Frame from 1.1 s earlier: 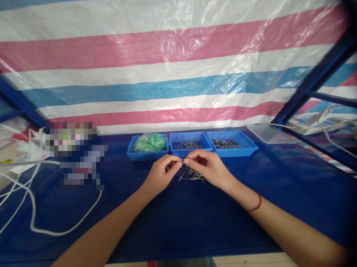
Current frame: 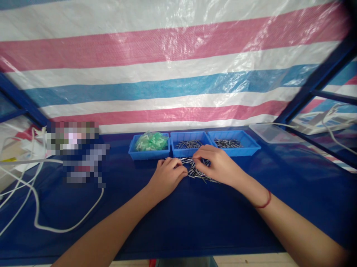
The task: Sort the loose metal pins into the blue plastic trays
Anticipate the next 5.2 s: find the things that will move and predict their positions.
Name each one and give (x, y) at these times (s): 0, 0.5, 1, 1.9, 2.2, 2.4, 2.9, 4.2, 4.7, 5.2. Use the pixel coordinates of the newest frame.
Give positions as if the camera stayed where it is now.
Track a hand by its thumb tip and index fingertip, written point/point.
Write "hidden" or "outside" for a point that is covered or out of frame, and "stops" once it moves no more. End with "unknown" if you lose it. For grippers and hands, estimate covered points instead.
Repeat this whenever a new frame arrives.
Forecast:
left hand: (186, 174)/(186, 176) (184, 165)/(185, 164) (181, 161)/(182, 162) (182, 162)/(182, 163) (174, 162)/(176, 163) (168, 162)/(168, 161) (178, 172)/(174, 163) (185, 170)/(187, 169) (184, 163)/(183, 164) (186, 167)/(186, 166)
right hand: (196, 161)/(194, 165) (189, 164)/(188, 167) (186, 163)/(185, 166) (192, 155)/(193, 158) (230, 127)/(230, 132) (231, 129)/(230, 130) (209, 174)/(211, 160) (194, 175)/(195, 173) (191, 162)/(189, 167) (190, 161)/(191, 162)

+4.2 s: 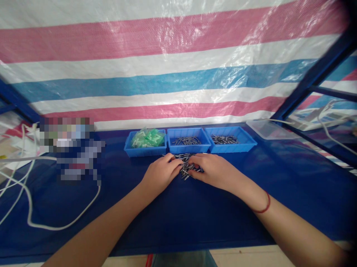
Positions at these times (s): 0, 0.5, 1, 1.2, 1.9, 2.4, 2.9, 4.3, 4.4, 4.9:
metal pin: hidden hidden hidden hidden hidden hidden hidden (160, 155) (156, 157) (178, 155)
left hand: (181, 167)/(184, 165) (180, 159)/(179, 161) (182, 163)/(182, 163) (180, 161)/(180, 161) (180, 171)/(174, 168) (174, 160)/(173, 163) (180, 162)/(180, 162) (153, 158)/(155, 160) (151, 160)/(151, 161) (172, 156)/(173, 157)
right hand: (190, 171)/(192, 169) (187, 159)/(184, 163) (186, 158)/(187, 159) (187, 157)/(187, 158) (222, 132)/(223, 134) (191, 157)/(190, 160) (184, 157)/(185, 161) (202, 157)/(203, 162) (202, 160)/(203, 164) (187, 160)/(186, 161)

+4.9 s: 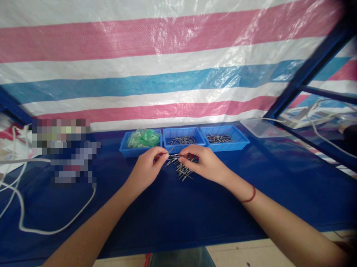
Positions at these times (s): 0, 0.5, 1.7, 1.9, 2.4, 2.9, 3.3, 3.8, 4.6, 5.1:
left hand: (167, 156)/(168, 157) (175, 163)/(176, 160) (182, 174)/(181, 169) (180, 172)/(180, 172) (175, 162)/(175, 164) (177, 164)/(178, 164) (173, 160)/(174, 160) (194, 184)/(197, 174) (175, 162)/(174, 162) (174, 157)/(173, 153)
right hand: (181, 160)/(180, 161) (177, 158)/(177, 160) (197, 142)/(195, 143) (190, 152)/(189, 156) (182, 157)/(182, 161) (180, 157)/(179, 159) (182, 159)/(179, 162) (216, 132)/(217, 131) (186, 160)/(188, 163) (178, 158)/(178, 163)

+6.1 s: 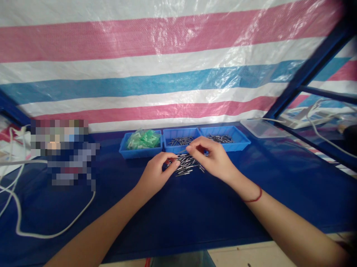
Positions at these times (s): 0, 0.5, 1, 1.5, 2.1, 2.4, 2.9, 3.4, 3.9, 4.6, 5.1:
metal pin: hidden hidden hidden hidden hidden hidden (190, 155) (179, 158) (182, 156) hidden hidden
left hand: (177, 163)/(178, 160) (181, 177)/(178, 159) (179, 173)/(178, 159) (181, 174)/(183, 163) (183, 176)/(184, 164) (183, 176)/(185, 165) (183, 168)/(181, 156) (178, 162)/(179, 161) (177, 161)/(178, 160) (184, 176)/(185, 171) (181, 169)/(180, 170)
right hand: (190, 148)/(191, 153) (217, 142)/(219, 147) (218, 174)/(217, 176) (202, 165)/(200, 166) (206, 158)/(206, 159) (204, 158)/(205, 161) (195, 158)/(194, 162) (183, 165)/(179, 165) (186, 159)/(187, 161) (234, 126)/(237, 131) (200, 146)/(199, 151)

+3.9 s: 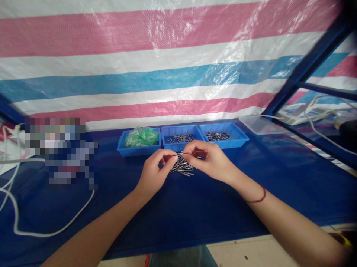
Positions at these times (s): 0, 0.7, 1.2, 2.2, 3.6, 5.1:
left hand: (175, 158)/(176, 157) (183, 173)/(184, 168) (180, 166)/(179, 167) (175, 158)/(177, 158) (176, 160)/(178, 161) (172, 156)/(174, 154)
right hand: (185, 157)/(185, 159) (232, 123)/(235, 128) (198, 143)/(198, 149) (181, 154)/(181, 154) (180, 164)/(181, 162) (180, 157)/(181, 157)

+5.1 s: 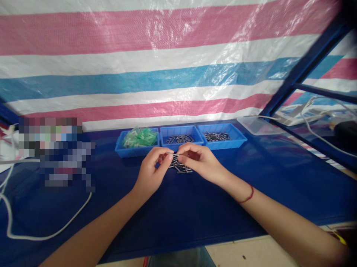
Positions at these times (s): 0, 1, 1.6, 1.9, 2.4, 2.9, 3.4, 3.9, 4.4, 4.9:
left hand: (170, 157)/(173, 154) (171, 164)/(171, 165) (172, 157)/(170, 154) (172, 157)/(172, 156) (171, 159)/(170, 153) (170, 164)/(171, 164) (168, 161)/(172, 159) (171, 158)/(173, 150) (171, 157)/(172, 155) (172, 158)/(173, 157)
right hand: (178, 158)/(180, 158) (211, 131)/(209, 131) (179, 159)/(177, 161) (178, 159)/(176, 161) (183, 150)/(184, 153) (231, 125)/(233, 125) (188, 152)/(187, 154) (178, 161)/(176, 165) (177, 160)/(175, 162) (179, 156)/(179, 157)

